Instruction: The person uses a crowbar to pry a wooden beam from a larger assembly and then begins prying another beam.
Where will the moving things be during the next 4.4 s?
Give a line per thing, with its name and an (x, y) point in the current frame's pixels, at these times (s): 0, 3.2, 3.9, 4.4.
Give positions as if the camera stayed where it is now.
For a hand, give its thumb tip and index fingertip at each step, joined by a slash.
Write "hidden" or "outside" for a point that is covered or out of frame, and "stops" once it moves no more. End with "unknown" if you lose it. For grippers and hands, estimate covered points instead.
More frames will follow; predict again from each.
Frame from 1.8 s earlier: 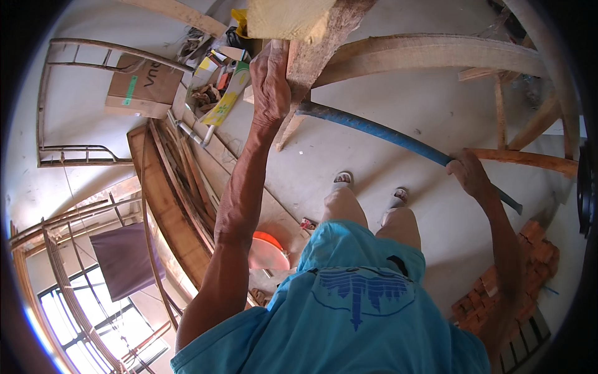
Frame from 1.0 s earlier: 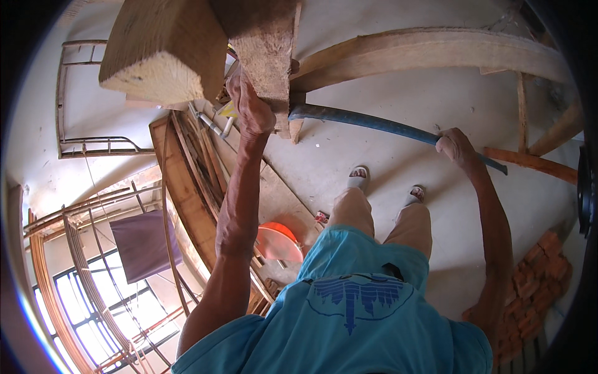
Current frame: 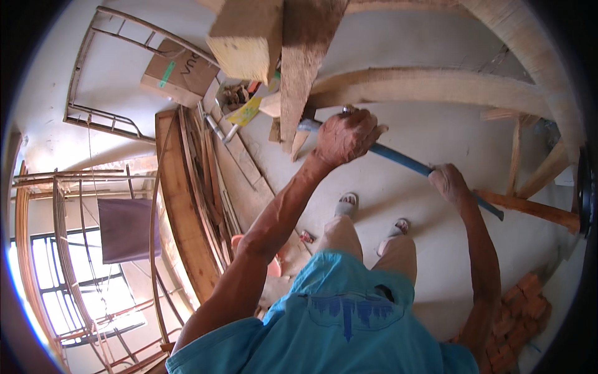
blue steel crowbar: (404, 161) (394, 202) (390, 184) (386, 179)
straight wooden beam with attached block: (299, 65) (307, 64) (308, 54) (304, 56)
left hand: (382, 132)/(370, 130) outside outside outside
right hand: (433, 177)/(435, 180) (427, 225)/(422, 226) (414, 202)/(416, 211) (412, 203)/(413, 211)

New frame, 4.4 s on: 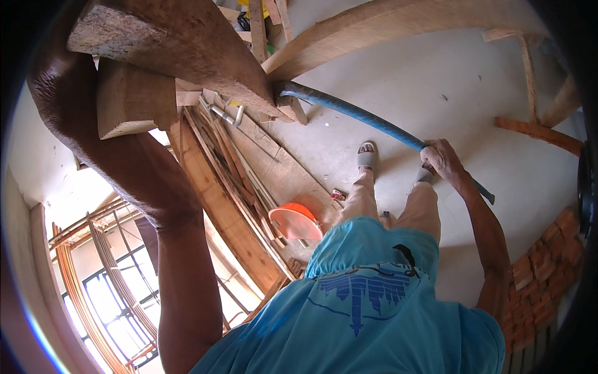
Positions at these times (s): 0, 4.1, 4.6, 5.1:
blue steel crowbar: (392, 130) (419, 102) (442, 132) (444, 138)
straight wooden beam with attached block: (220, 64) hidden hidden (190, 78)
right hand: (426, 151)/(429, 159) (456, 121)/(461, 121) (471, 141)/(479, 143) (471, 194)/(473, 198)

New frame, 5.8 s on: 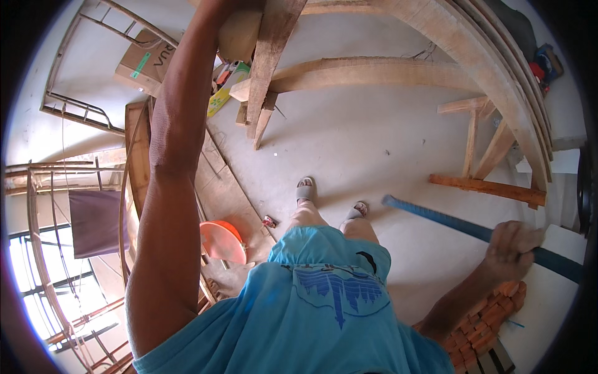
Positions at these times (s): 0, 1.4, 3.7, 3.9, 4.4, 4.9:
blue steel crowbar: (481, 233) (356, 81) (362, 79) (356, 71) (343, 61) (329, 52)
right hand: (528, 251)/(520, 249) (449, 72)/(438, 72) (485, 64)/(480, 96) (468, 45)/(455, 53) unknown

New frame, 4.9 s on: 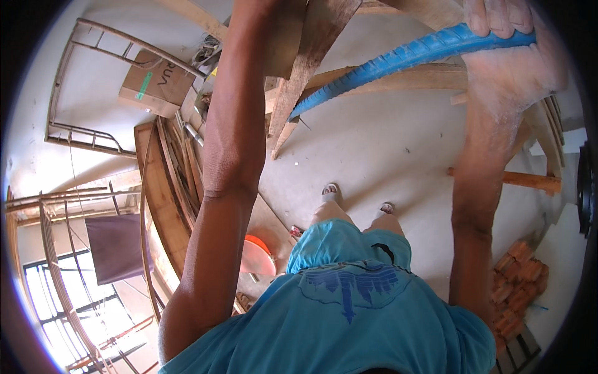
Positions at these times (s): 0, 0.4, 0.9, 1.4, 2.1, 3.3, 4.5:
blue steel crowbar: (388, 64) (383, 59) (398, 72) (371, 73) (415, 120) (419, 117) (414, 116)
straight wooden beam with attached block: (305, 64) (303, 61) (304, 59) (296, 66) (285, 75) (295, 69) (288, 63)

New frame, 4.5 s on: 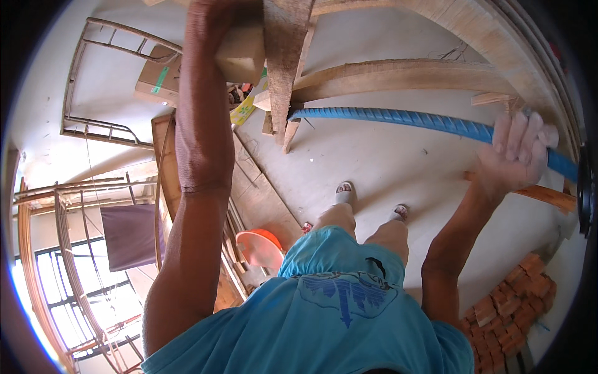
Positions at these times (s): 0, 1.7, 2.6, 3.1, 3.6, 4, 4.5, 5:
blue steel crowbar: (425, 120) (413, 106) (388, 53) (425, 84) (444, 131) (416, 82) (415, 65) (439, 130)
straight wooden beam with attached block: (283, 61) (283, 63) (276, 60) (291, 50) (283, 56) (294, 58) (289, 55) (284, 52)

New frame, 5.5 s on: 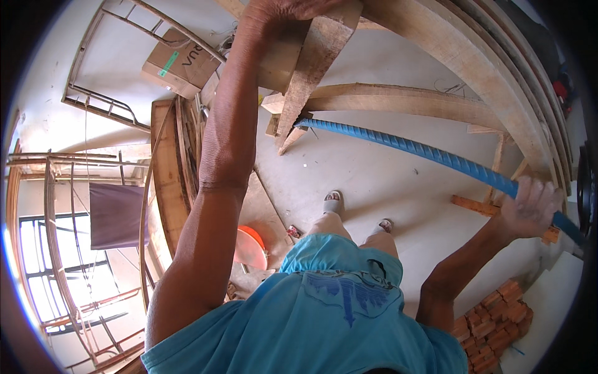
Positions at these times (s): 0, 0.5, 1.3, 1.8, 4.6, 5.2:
blue steel crowbar: (439, 156) (415, 100) (408, 107) (403, 112) (422, 157) (426, 173)
straight wooden beam with attached block: (307, 75) (317, 74) (308, 75) (301, 78) (317, 61) (303, 80)

